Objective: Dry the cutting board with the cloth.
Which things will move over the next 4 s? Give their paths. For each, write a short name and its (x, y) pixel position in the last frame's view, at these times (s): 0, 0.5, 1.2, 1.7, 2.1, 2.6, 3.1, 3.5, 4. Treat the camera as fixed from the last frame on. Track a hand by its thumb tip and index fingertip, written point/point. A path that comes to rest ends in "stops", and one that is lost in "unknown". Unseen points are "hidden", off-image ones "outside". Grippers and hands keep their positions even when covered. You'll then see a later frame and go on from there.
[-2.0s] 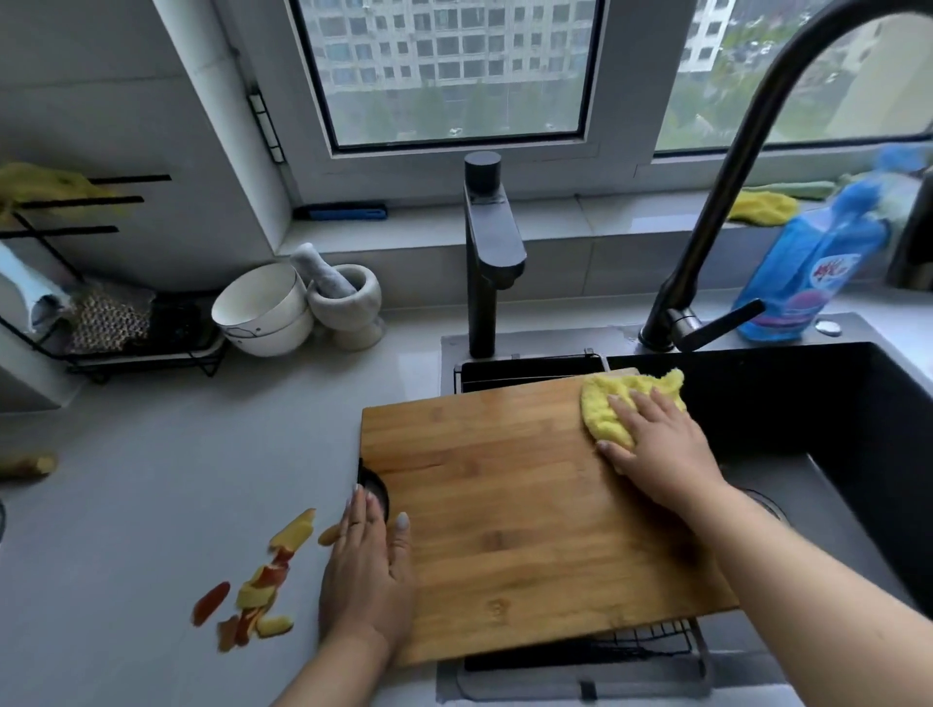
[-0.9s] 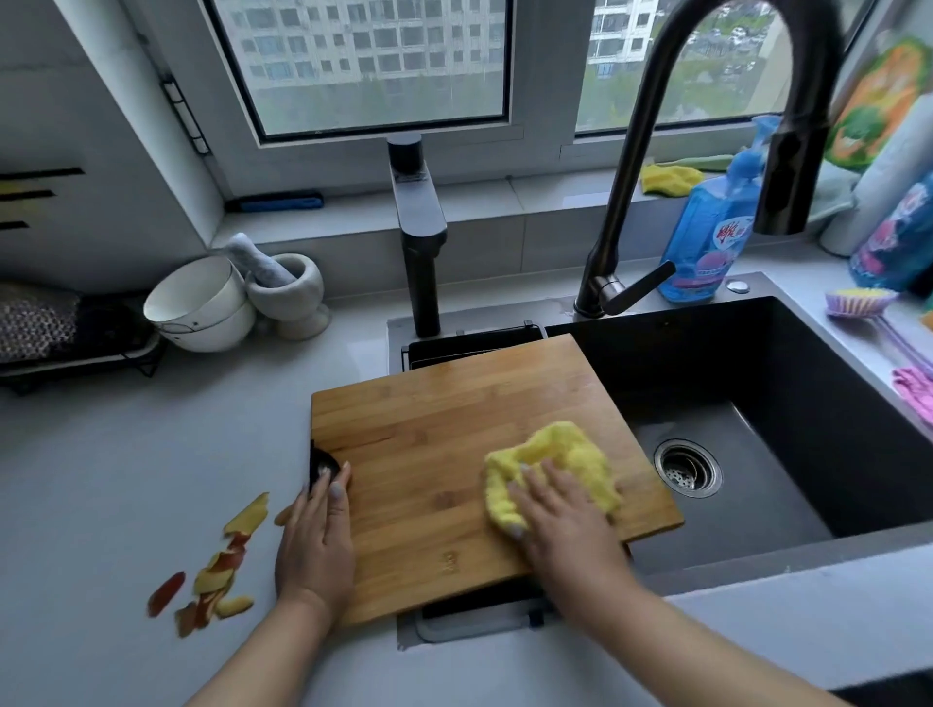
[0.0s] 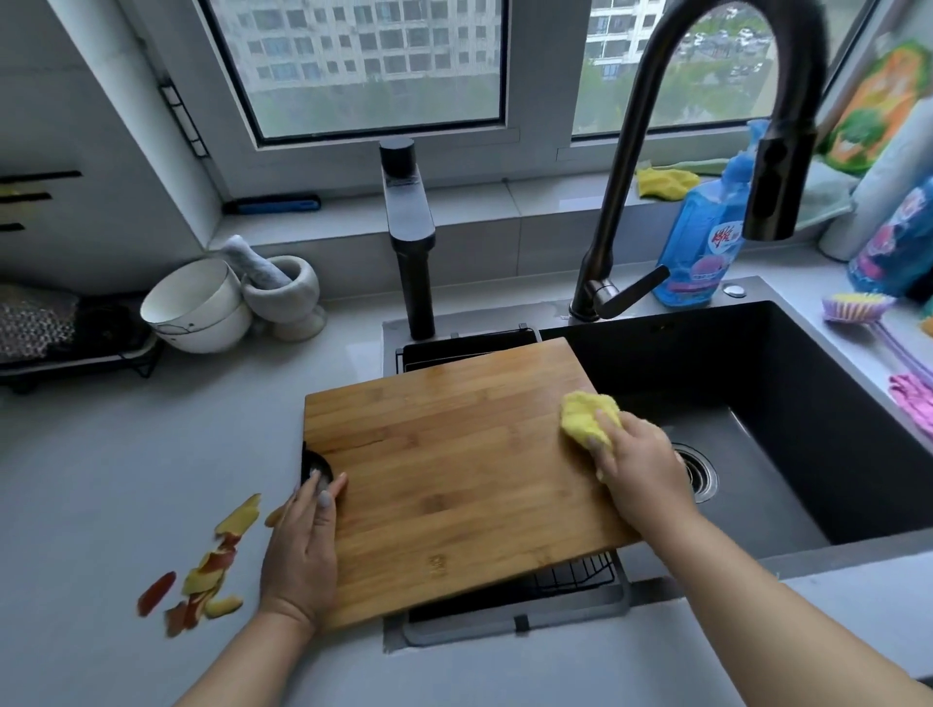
wooden cutting board: (464, 475) (473, 473) (467, 467) (455, 416) (487, 447) (484, 470) (486, 485) stops
yellow cloth: (589, 418) (605, 406) (619, 392) (677, 391) (658, 388) (618, 392) (608, 404) (551, 355) (513, 367)
left hand: (327, 487)/(343, 469) (314, 422)/(310, 434) (203, 425)/(274, 442) (51, 423)/(161, 400) (195, 381)/(251, 402) (296, 450)/(326, 464) (336, 502)/(333, 487) (343, 500)/(330, 474) (355, 502)/(321, 466)
right hand: (591, 433)/(597, 416) (583, 399)/(597, 424) (623, 352)/(609, 382) (726, 294)/(622, 331) (680, 368)/(616, 395) (607, 428)/(609, 394) (597, 427)/(609, 413) (537, 333)/(557, 334) (440, 383)/(474, 348)

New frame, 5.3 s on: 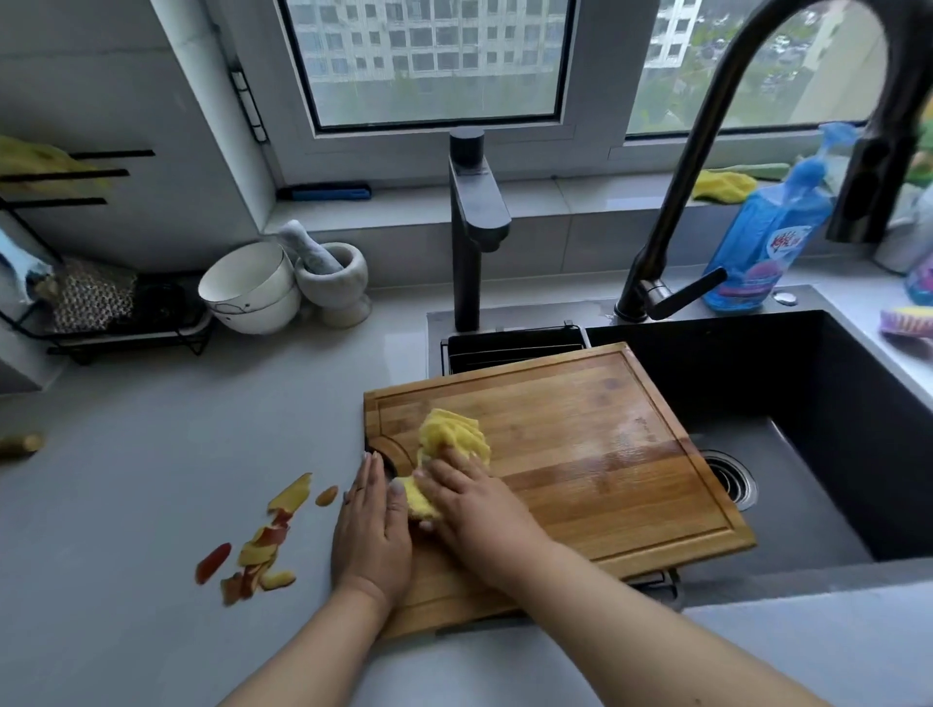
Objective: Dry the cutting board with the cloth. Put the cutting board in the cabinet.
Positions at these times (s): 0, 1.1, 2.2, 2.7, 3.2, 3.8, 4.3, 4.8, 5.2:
yellow cloth: (445, 452) (613, 479) (602, 378) (546, 443) (523, 417) (591, 212) (468, 191) (484, 207) (484, 207)
left hand: (396, 479)/(373, 451) (391, 481)/(374, 452) (409, 480)/(374, 449) (435, 435)/(409, 409) (516, 345)/(485, 380) (424, 326)/(442, 349) (384, 384)/(410, 405) (384, 457)/(415, 476) (378, 511)/(404, 523)
right hand: (421, 511)/(414, 460) (608, 547)/(596, 510) (570, 397)/(577, 376) (567, 385)/(539, 423) (564, 417)/(556, 417) (617, 160)/(619, 138) (417, 251)/(430, 198) (474, 396)/(492, 347) (461, 500)/(478, 454)

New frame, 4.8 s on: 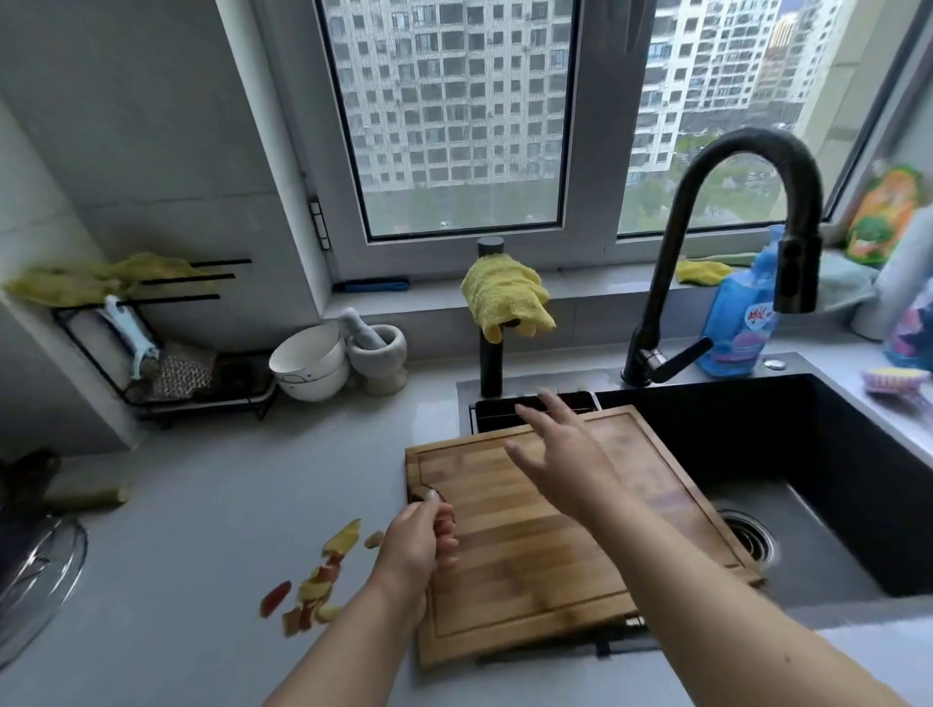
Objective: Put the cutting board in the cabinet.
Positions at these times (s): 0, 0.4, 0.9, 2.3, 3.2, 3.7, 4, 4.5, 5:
wooden cutting board: (554, 525) (554, 525) (554, 525) (554, 525) (554, 525) (554, 525) (554, 525) (572, 498) (606, 520)
left hand: (431, 493)/(456, 511) (428, 538)/(449, 551) outside outside outside outside outside outside outside
right hand: (505, 440)/(517, 402) (496, 531)/(508, 495) (493, 670)/(486, 690) outside outside (565, 674)/(556, 674) (563, 592)/(550, 601) (558, 555)/(560, 559) (610, 566)/(636, 557)

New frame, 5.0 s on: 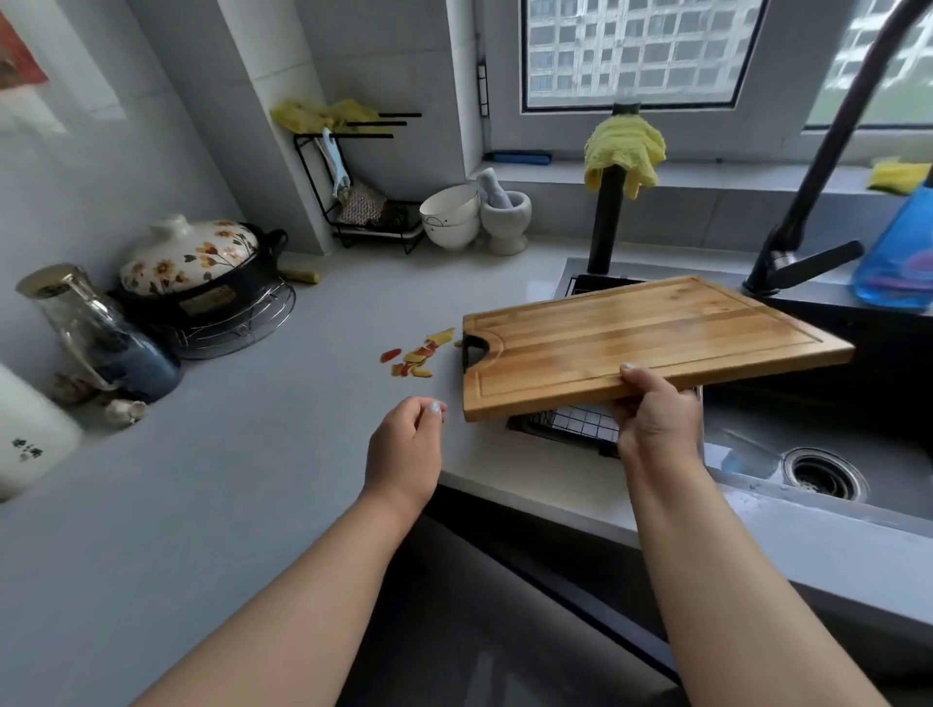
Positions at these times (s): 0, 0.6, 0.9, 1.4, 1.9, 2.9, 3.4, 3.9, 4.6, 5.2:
wooden cutting board: (634, 343) (518, 574) outside outside outside (352, 683) (343, 674) (314, 691) (306, 671) outside
left hand: (428, 399)/(446, 403) (317, 558)/(329, 585) outside outside outside outside outside (263, 704)/outside (297, 673)/(298, 697) (257, 650)/(286, 649)
right hand: (619, 367)/(643, 366) (614, 496)/(600, 494) (529, 638)/(518, 626) (449, 639)/(443, 625) (468, 611)/(419, 649) (443, 605)/(409, 640) (415, 603)/(388, 630) (372, 574)/(364, 595) (371, 582)/(353, 609) (458, 569)/(464, 590)

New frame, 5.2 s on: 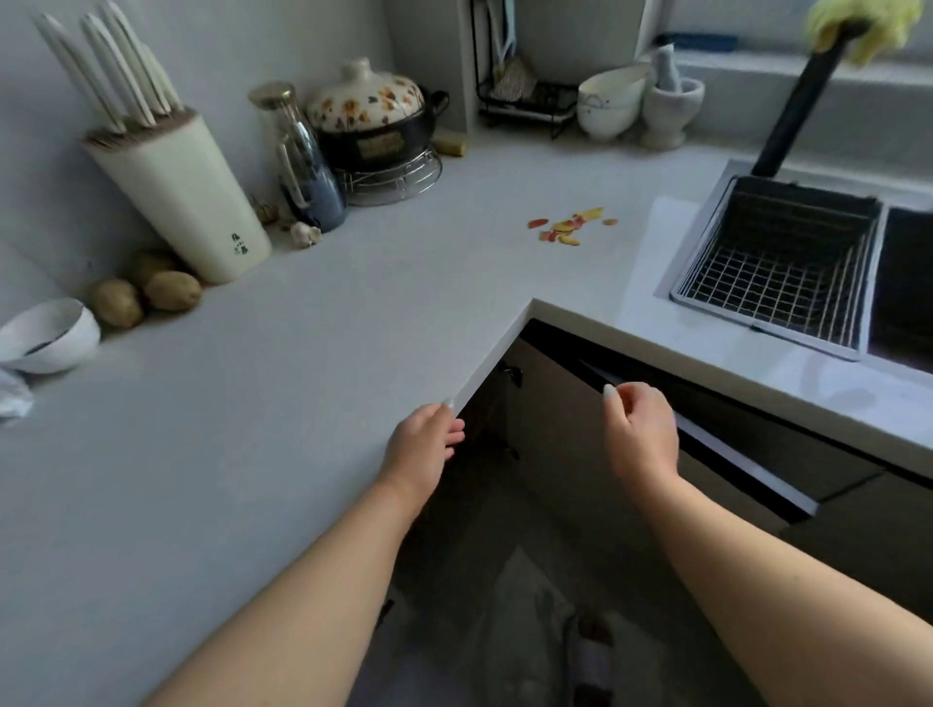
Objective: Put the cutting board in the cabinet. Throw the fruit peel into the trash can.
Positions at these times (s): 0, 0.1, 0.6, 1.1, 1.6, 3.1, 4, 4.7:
grey cabinet door: (612, 481) (625, 476) (587, 497) (486, 534) (462, 516) hidden hidden hidden
small oval yellow peel: (609, 222) (609, 222) (609, 222) (609, 222) (609, 222) (609, 222) hidden (553, 234)
left hand: (448, 399)/(462, 411) (441, 396)/(448, 404) (414, 408)/(425, 405) (415, 415)/(429, 408) (402, 392)/(433, 404) (612, 203)/(637, 229) (530, 175)/(557, 192) (539, 184)/(571, 206)
right hand: (611, 385)/(607, 408) (656, 390)/(668, 394) (602, 446)/(648, 452) (481, 454)/(492, 491) (474, 419)/(472, 475) (666, 221)/(662, 235) (608, 222)/(613, 222) (568, 196)/(570, 194)

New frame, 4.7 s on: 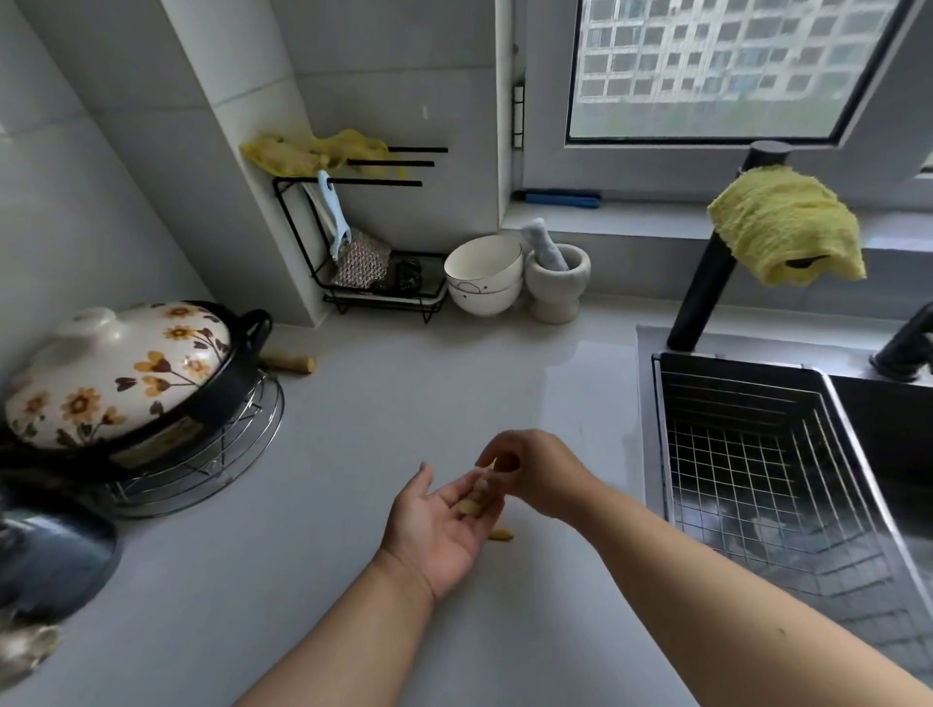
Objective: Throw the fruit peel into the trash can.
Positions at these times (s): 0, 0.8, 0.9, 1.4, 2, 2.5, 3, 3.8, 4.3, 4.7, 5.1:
long yellow peel: (494, 461) (474, 458) (461, 492) (438, 501) (433, 504) (437, 508) (418, 511) (372, 525) (385, 522) (396, 520) (403, 521)
narrow yellow peel: hidden hidden hidden (507, 442) (437, 496) (430, 499) (423, 502) (374, 513) hidden hidden hidden
small red peel: (499, 481) (499, 481) (499, 481) (499, 481) (498, 485) (440, 490) (413, 504) (367, 516) hidden hidden hidden
oval red peel: (443, 497) (443, 497) (443, 497) (443, 497) (443, 497) (443, 497) (443, 497) (439, 503) (402, 508) (411, 508) (415, 511)
left hand: (433, 463)/(486, 482) (417, 458)/(469, 476) (419, 457)/(473, 473) (403, 464)/(454, 477) (401, 471)/(449, 480) (404, 472)/(452, 480) (385, 481)/(432, 484) (336, 493)/(383, 493) (361, 481)/(410, 483) (377, 477)/(421, 482) (380, 481)/(425, 484)
right hand: (479, 476)/(480, 465) (491, 454)/(482, 451) (494, 463)/(479, 456) (526, 437)/(528, 439) (515, 475)/(499, 473) (447, 474)/(438, 472) (500, 487)/(500, 480) (453, 503)/(448, 482) (401, 478)/(404, 479) (494, 494)/(482, 487) (497, 497)/(492, 488)

